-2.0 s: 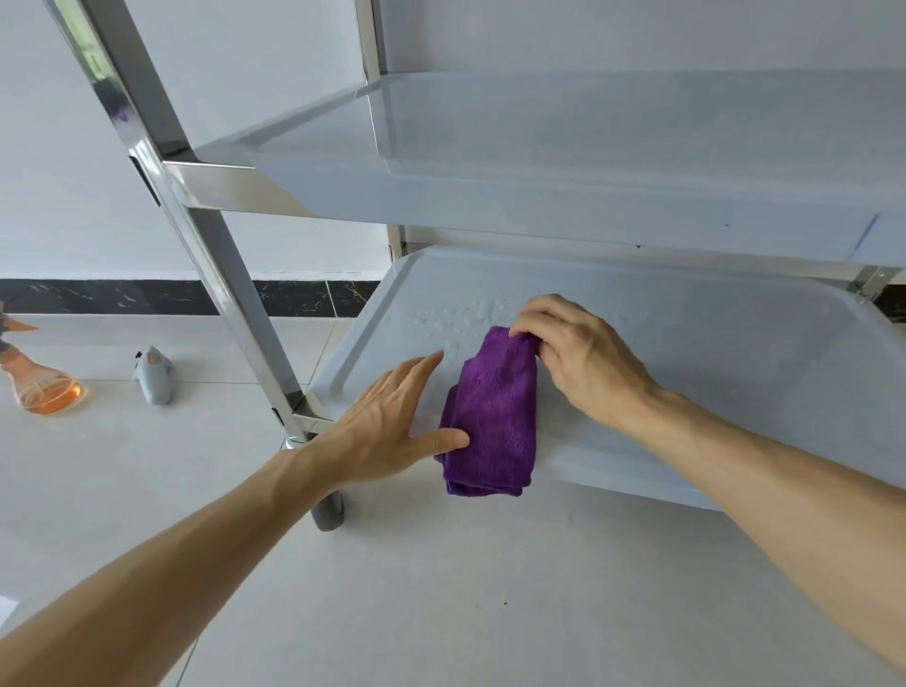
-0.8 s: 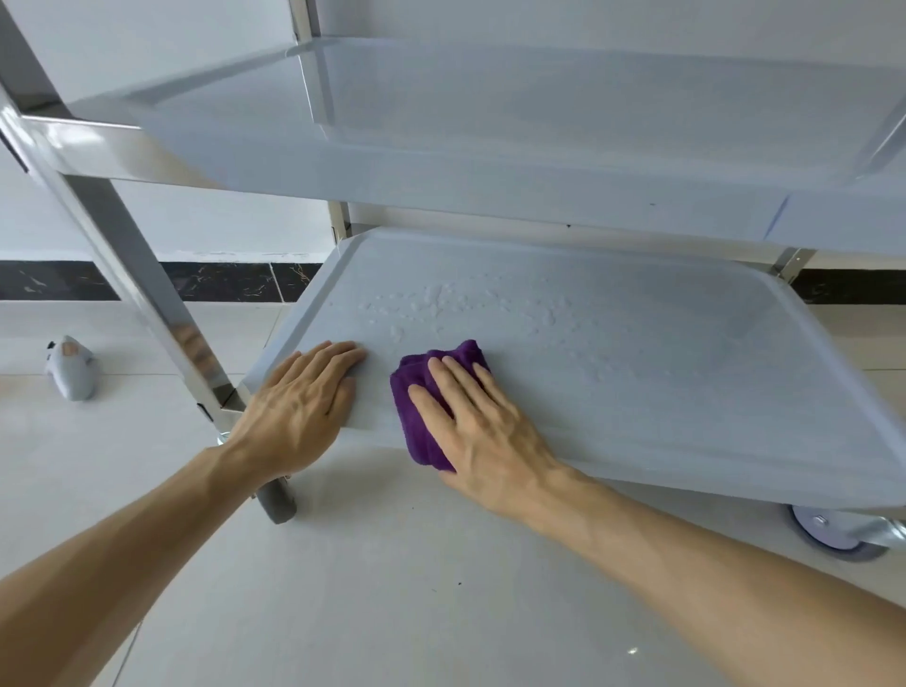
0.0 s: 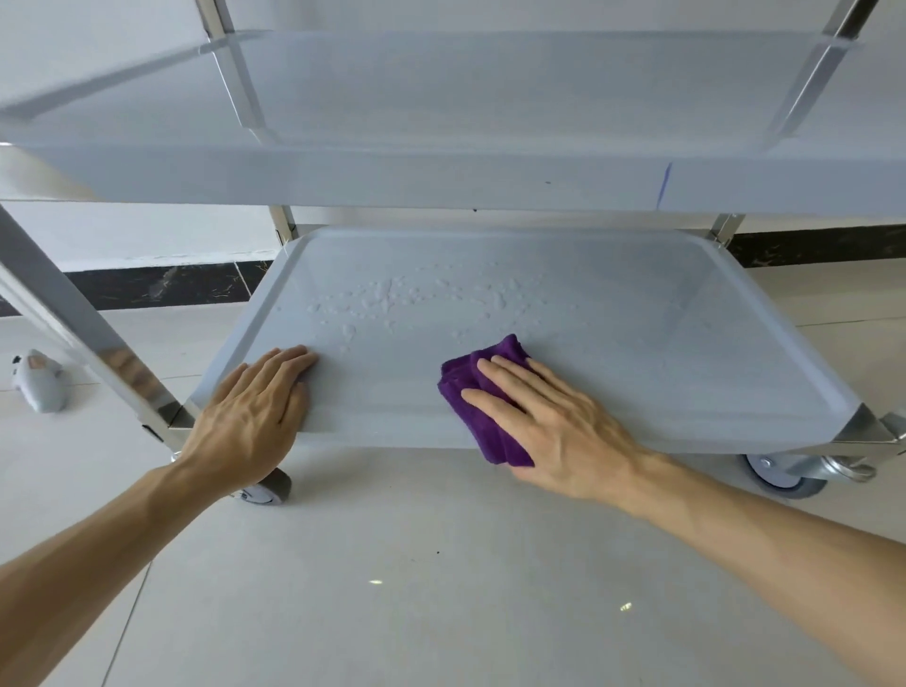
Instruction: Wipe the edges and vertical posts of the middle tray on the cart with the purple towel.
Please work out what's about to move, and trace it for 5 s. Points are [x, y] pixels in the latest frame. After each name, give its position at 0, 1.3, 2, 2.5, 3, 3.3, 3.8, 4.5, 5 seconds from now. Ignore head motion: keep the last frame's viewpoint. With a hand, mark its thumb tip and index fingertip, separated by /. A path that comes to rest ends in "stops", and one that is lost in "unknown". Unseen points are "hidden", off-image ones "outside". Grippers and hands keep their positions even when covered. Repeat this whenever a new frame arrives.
purple towel: [488, 397] [647, 409] [538, 409] [560, 385] [643, 395] [796, 485] outside [806, 353] [820, 420]
left hand: [299, 386]/[308, 361] [455, 396]/[470, 357] [356, 403]/[380, 370] [448, 378]/[453, 344] [548, 392]/[553, 375] [554, 392]/[556, 374] [557, 391]/[559, 378] [558, 390]/[560, 373] [580, 395]/[579, 376]
right hand: [512, 466]/[475, 386] [663, 480]/[638, 393] [563, 485]/[526, 392] [561, 448]/[541, 363] [715, 450]/[647, 380] [780, 492]/[766, 441] [891, 247]/outside [777, 322]/[829, 295] [793, 376]/[808, 366]

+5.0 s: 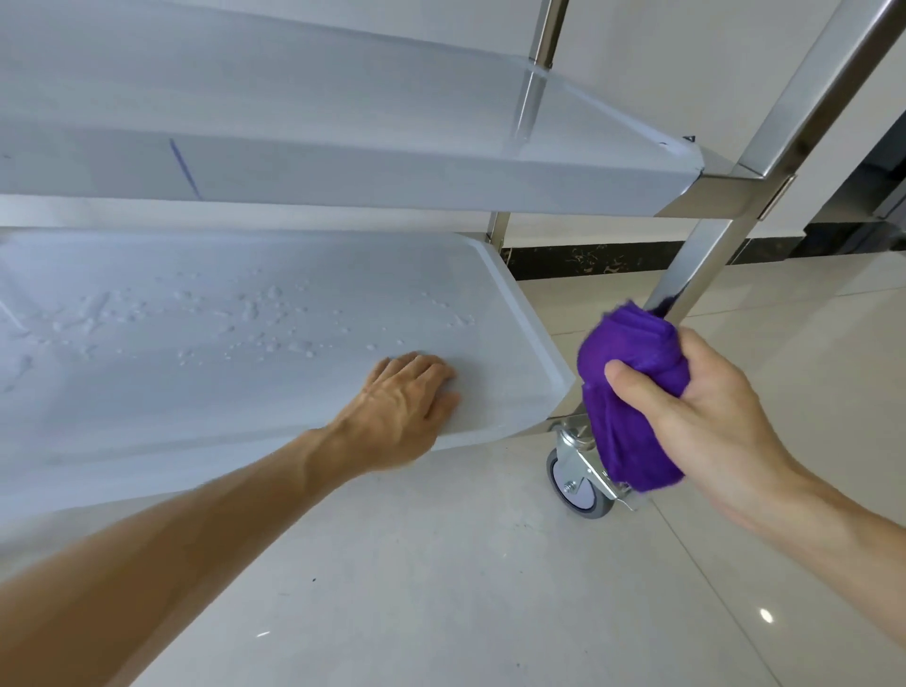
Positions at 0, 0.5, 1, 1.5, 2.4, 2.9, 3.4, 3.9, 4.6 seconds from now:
purple towel: [633, 394] [519, 337] [410, 342] [485, 311] [400, 264] [471, 267] [371, 349] [362, 341] [358, 367]
left hand: [449, 391]/[449, 373] [294, 400]/[300, 368] [294, 405]/[304, 367] [321, 407]/[327, 354] [330, 405]/[332, 352] [347, 405]/[345, 352] [297, 360]/[296, 336] [429, 361]/[402, 330] [379, 428]/[387, 388]
right hand: [612, 358]/[622, 348] [488, 337]/[498, 322] [399, 374]/[382, 340] [481, 289]/[473, 287] [404, 289]/[382, 278] [473, 257]/[466, 234] [342, 349]/[335, 300] [454, 348]/[445, 326] [451, 349]/[445, 325]

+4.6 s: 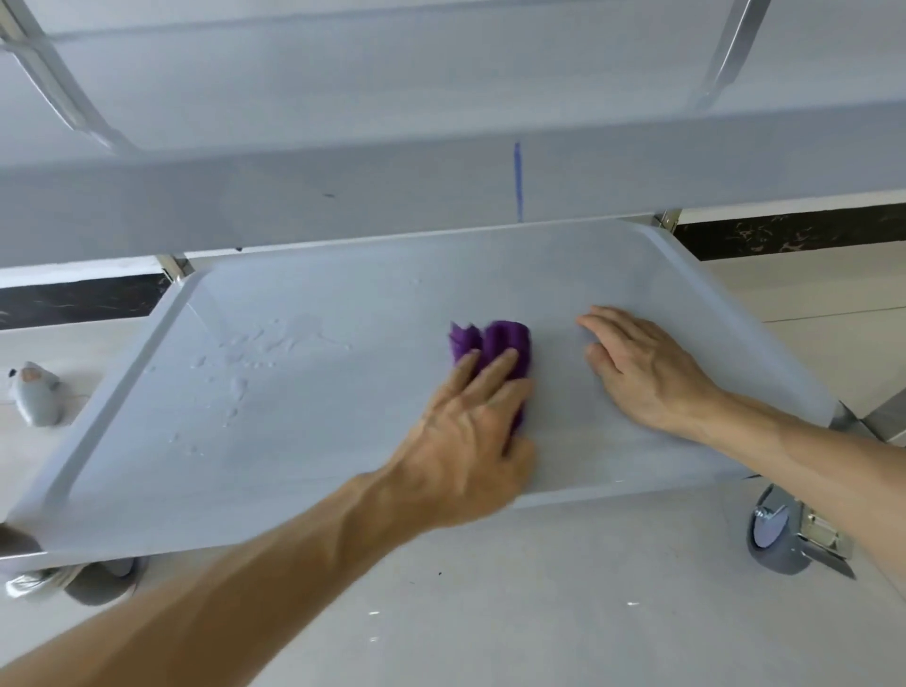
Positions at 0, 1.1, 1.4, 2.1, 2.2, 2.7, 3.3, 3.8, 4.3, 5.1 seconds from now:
purple towel: [493, 361] [511, 317] [321, 314] [520, 283] [531, 278] [290, 295] [351, 342] [200, 379] [245, 389] [287, 271]
left hand: [517, 431]/[523, 386] [502, 326]/[526, 295] [307, 321]/[327, 286] [524, 295]/[550, 272] [515, 282]/[549, 264] [277, 297]/[297, 264] [346, 387]/[381, 354] [177, 409]/[227, 362] [199, 440]/[250, 398] [289, 276]/[294, 237]
right hand: [593, 344]/[584, 316] [602, 343]/[592, 315] [604, 346]/[594, 317] [585, 334]/[590, 308] [587, 337]/[590, 307] [594, 340]/[594, 319] [437, 365]/[433, 329] [435, 365]/[434, 333] [432, 368]/[433, 337] [427, 359]/[436, 331]

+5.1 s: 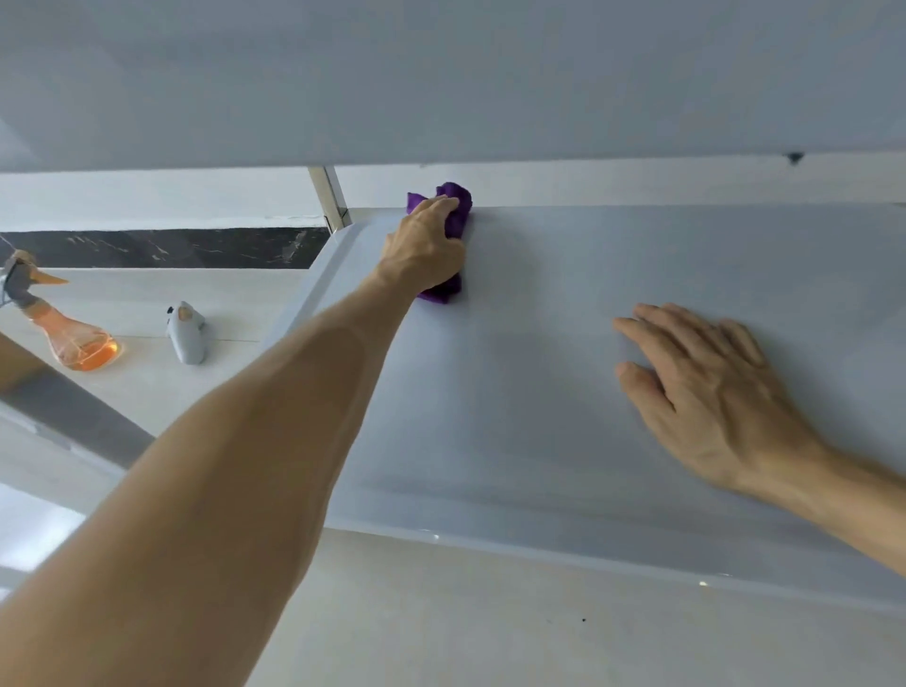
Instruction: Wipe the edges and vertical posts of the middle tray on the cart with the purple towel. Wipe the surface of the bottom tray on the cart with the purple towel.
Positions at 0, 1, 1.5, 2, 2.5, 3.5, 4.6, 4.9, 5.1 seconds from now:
purple towel: [443, 238] [602, 416] [691, 371] outside hidden hidden hidden hidden hidden
left hand: [447, 243]/[454, 199] [609, 407]/[588, 338] [744, 279]/[702, 251] outside unknown
right hand: [630, 368]/[625, 330] [685, 411]/[679, 319] [650, 406]/[661, 314] outside unknown

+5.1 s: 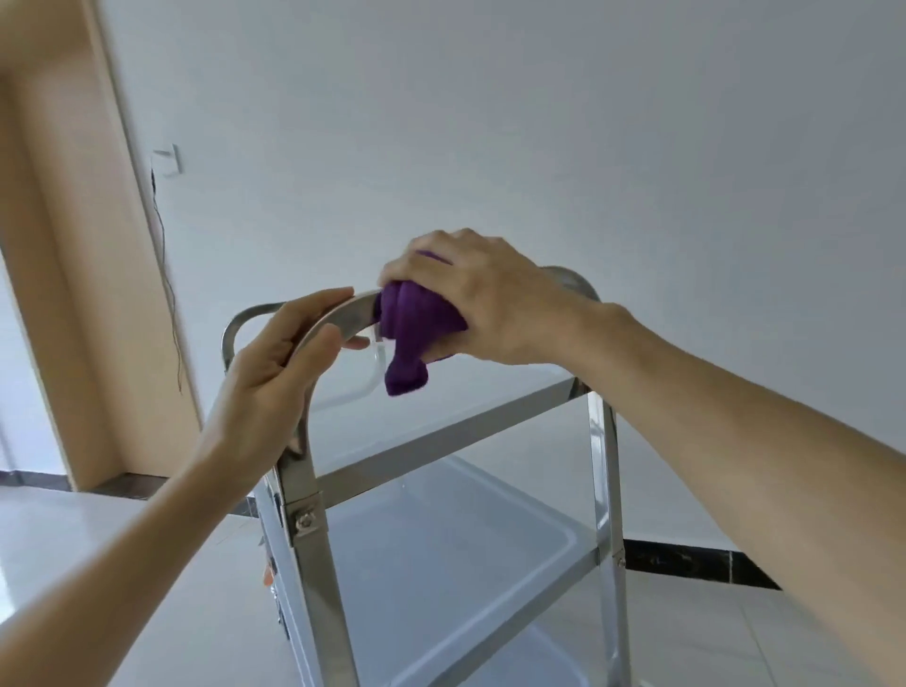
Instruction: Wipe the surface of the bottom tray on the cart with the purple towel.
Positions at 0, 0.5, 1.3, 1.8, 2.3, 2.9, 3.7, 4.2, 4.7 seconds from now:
purple towel: [419, 319] [475, 298] [555, 363] [518, 397] [241, 501] [274, 502] [470, 479] outside [434, 672]
left hand: [335, 331]/[351, 297] [229, 337]/[255, 304] [220, 341]/[246, 309] [236, 357]/[230, 310] [238, 355]/[230, 310] [219, 388]/[233, 317] [235, 511]/[151, 442] [237, 613]/[156, 520] [251, 615]/[178, 516]
right hand: [417, 351]/[387, 276] [468, 325]/[469, 278] [538, 366]/[555, 338] [492, 410]/[544, 341] [243, 532]/[237, 467] [267, 531]/[278, 474] [461, 499]/[472, 459] outside outside/[434, 648]

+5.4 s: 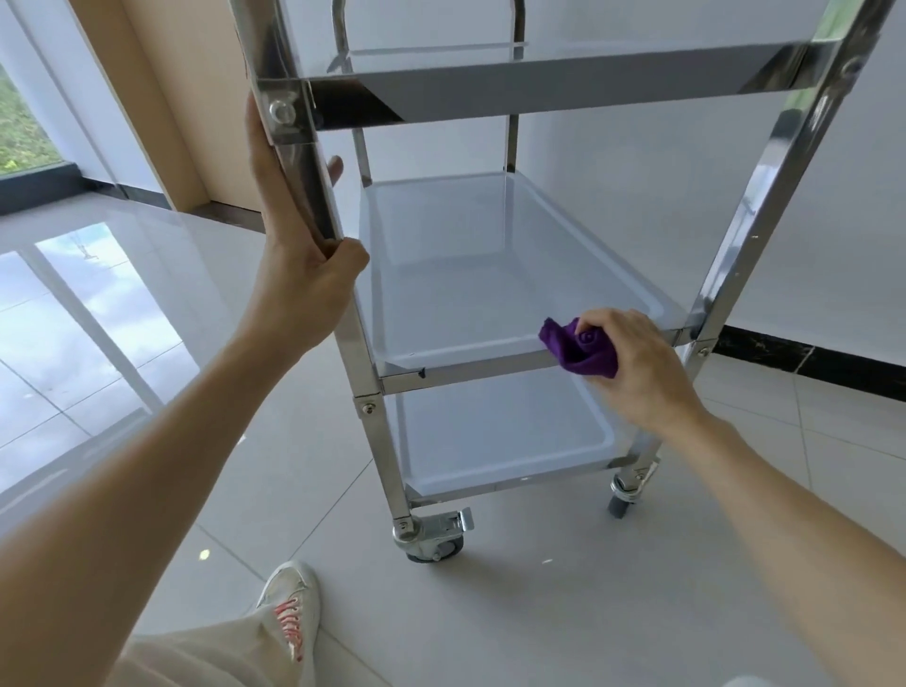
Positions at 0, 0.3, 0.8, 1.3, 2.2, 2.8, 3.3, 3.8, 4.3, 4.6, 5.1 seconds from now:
purple towel: [580, 348] [459, 366] [569, 346] [765, 160] [790, 107] [688, 316] [659, 380] [641, 400] [612, 471] [570, 506] [441, 463]
left hand: [352, 243]/[267, 110] [296, 242]/[199, 105] [281, 184]/[168, 86] [612, 88]/outside [573, 133]/[621, 43] [589, 154]/[630, 38] [573, 368]/[593, 315] [554, 382]/[585, 324] [555, 375]/[589, 322] [473, 372]/[513, 345] [349, 409]/[336, 464]
right hand: [575, 371]/[584, 333] [472, 386]/[465, 346] [564, 372]/[567, 328] [700, 186]/[779, 125] [700, 151]/[811, 90] [651, 315]/[682, 297] [622, 374]/[665, 353] [606, 392]/[649, 379] [587, 469]/[618, 444] [545, 490]/[571, 476] [427, 465]/[433, 437]

